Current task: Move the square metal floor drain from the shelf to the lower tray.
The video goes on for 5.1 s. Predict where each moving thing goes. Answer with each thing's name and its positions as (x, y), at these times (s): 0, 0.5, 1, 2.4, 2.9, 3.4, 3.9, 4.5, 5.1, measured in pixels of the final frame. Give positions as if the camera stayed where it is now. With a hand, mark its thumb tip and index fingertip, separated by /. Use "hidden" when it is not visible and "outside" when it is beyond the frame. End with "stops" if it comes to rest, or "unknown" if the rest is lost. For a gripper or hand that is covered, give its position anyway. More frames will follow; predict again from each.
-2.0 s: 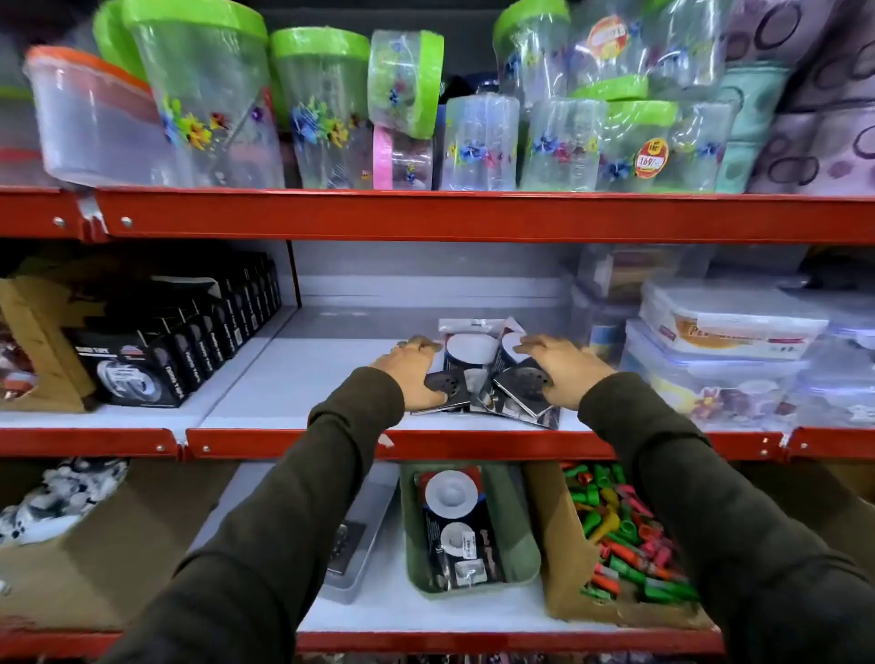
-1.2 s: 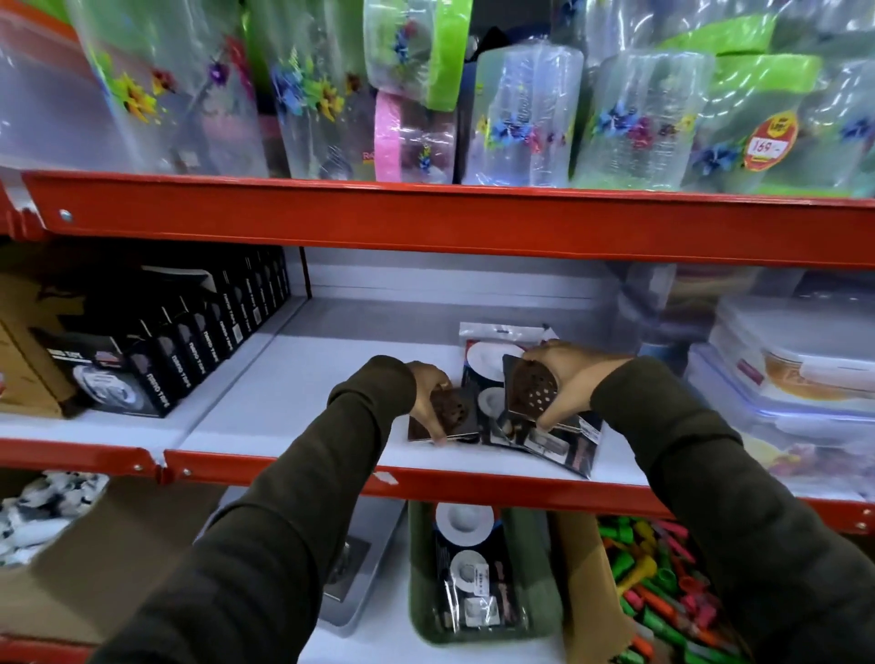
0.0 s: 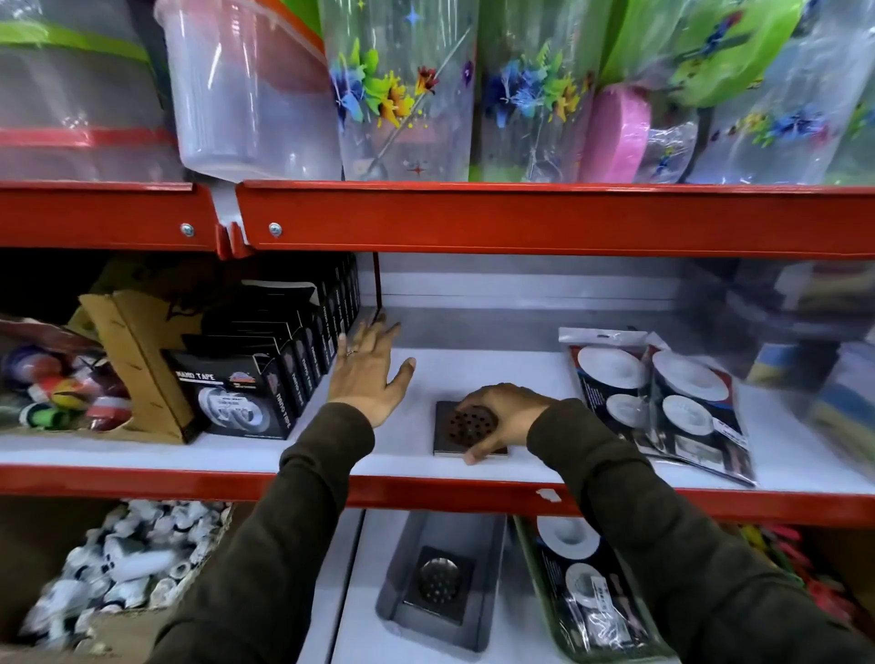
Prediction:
square metal floor drain: (469, 426) (487, 430) (487, 430) (487, 430) (465, 427) (464, 461) (428, 579) (422, 586) (422, 586)
round white floor drain package: (694, 408) (694, 408) (700, 406) (675, 406) stops
left hand: (410, 358)/(397, 322) (502, 367)/(496, 328) (655, 418)/(642, 428) (588, 443)/(553, 413) (411, 432)/(405, 389) (398, 437)/(393, 384) stops
right hand: (463, 463)/(459, 415) (557, 376)/(558, 355) (736, 442)/(746, 428) (692, 440)/(674, 397) (475, 465)/(469, 416) (467, 520)/(457, 433) (426, 616)/(432, 563) (412, 500)/(423, 513) (465, 465)/(477, 430)

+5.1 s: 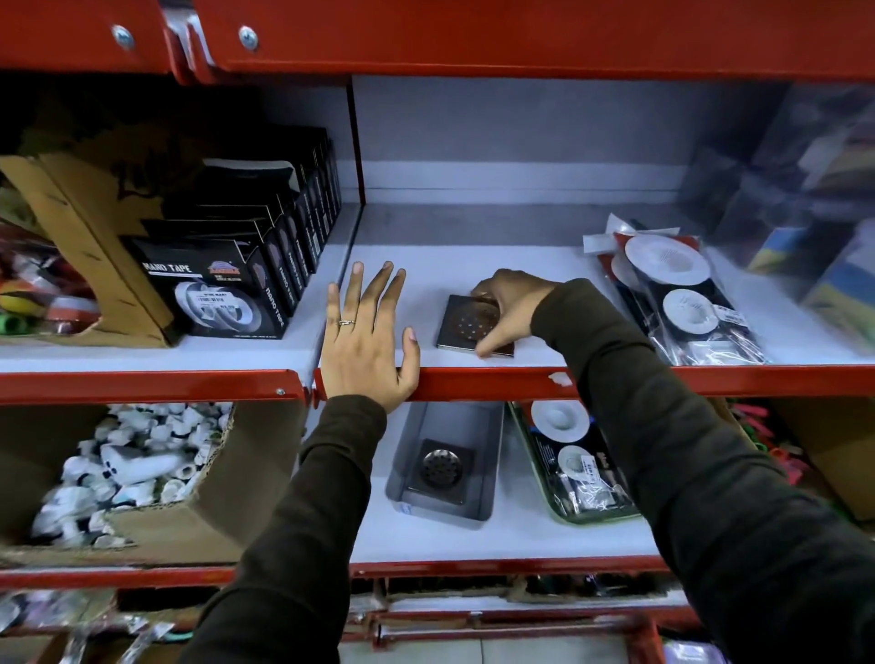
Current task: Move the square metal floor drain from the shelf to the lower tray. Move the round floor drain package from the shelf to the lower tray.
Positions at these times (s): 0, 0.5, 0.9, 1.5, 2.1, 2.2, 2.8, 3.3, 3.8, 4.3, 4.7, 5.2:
square metal floor drain: (476, 326) (471, 471) (437, 461) (442, 467) stops
round white floor drain package: (682, 296) (682, 296) (682, 296) (682, 296) (693, 295) (699, 292) (799, 506) (644, 505) (765, 536) (765, 536) (765, 536) hidden
round white floor drain package: (625, 283) (625, 283) (625, 283) (625, 283) (625, 283) (625, 283) (625, 283) (625, 283) (625, 283) (638, 284) (698, 404) (652, 522)
left hand: (405, 331)/(392, 270) (406, 332)/(392, 270) (404, 330)/(390, 268) (412, 329)/(404, 283) (672, 319)/(641, 326) (672, 320)/(652, 325) (785, 610)/(724, 547) (617, 551)/(605, 541) (704, 389)/(684, 359) (682, 321)/(668, 300) (829, 544)/(798, 492) (690, 626)/(673, 596)
right hand: (475, 355)/(484, 322) (475, 522)/(477, 469) (438, 492)/(451, 454) (455, 443)/(477, 458) (750, 348)/(755, 346) (756, 332)/(754, 323) outside/(764, 533) (702, 539)/(677, 520) (843, 351)/(829, 326) (765, 320)/(752, 312) outside/(821, 440) (780, 611)/(728, 560)

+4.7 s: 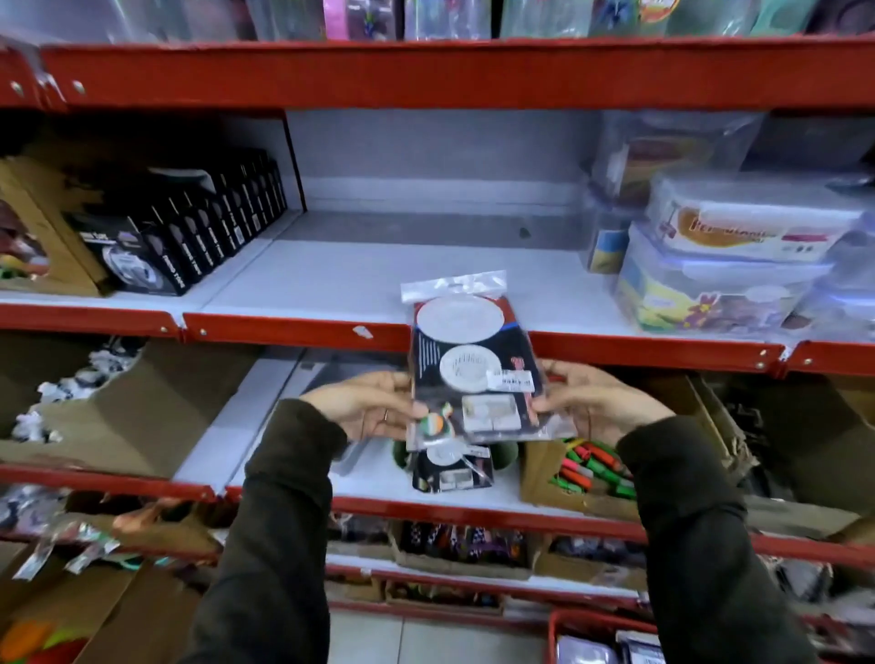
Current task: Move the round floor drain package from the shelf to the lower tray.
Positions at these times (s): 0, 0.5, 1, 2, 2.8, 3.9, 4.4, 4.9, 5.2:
round white floor drain package: (468, 359) (457, 469) (454, 431) (440, 426) (440, 426) (450, 431) stops
left hand: (432, 424)/(444, 397) (420, 527)/(424, 509) (402, 448)/(399, 445) (315, 421)/(313, 430) (324, 431)/(340, 394) (418, 440)/(413, 435) unknown
right hand: (533, 414)/(508, 375) (506, 529)/(496, 496) (485, 443)/(497, 428) (335, 401)/(332, 422) (318, 421)/(348, 388) (470, 436)/(484, 419) unknown

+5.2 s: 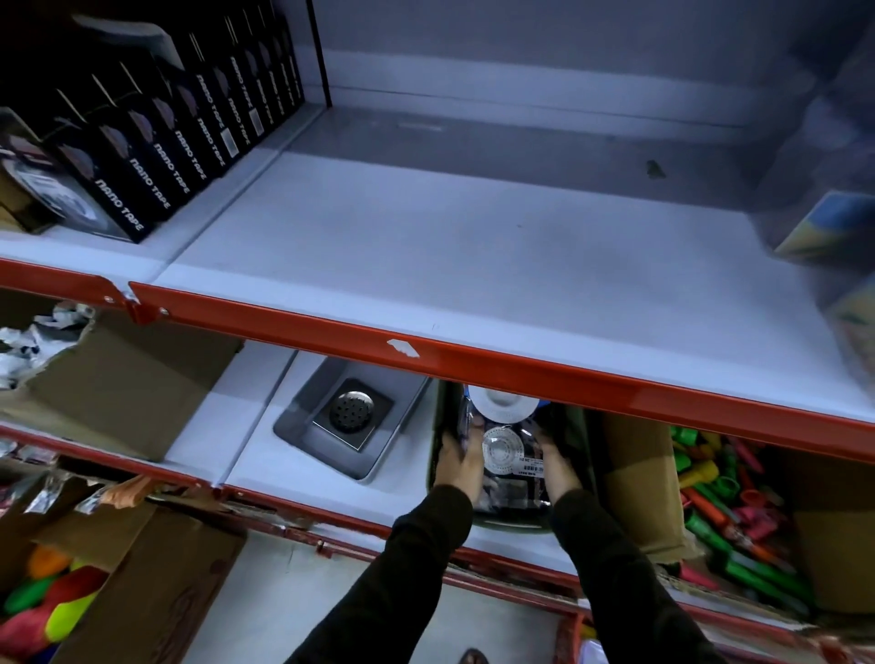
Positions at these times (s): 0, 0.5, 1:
gray plastic tray: (351, 412) (353, 405) (363, 436)
green plastic tray: (509, 452) (512, 449) (497, 474)
left hand: (488, 415)/(451, 421) (349, 500)/(354, 462) (364, 589)/(393, 513)
right hand: (530, 421)/(536, 439) (442, 549)/(448, 508) (418, 602)/(422, 536)

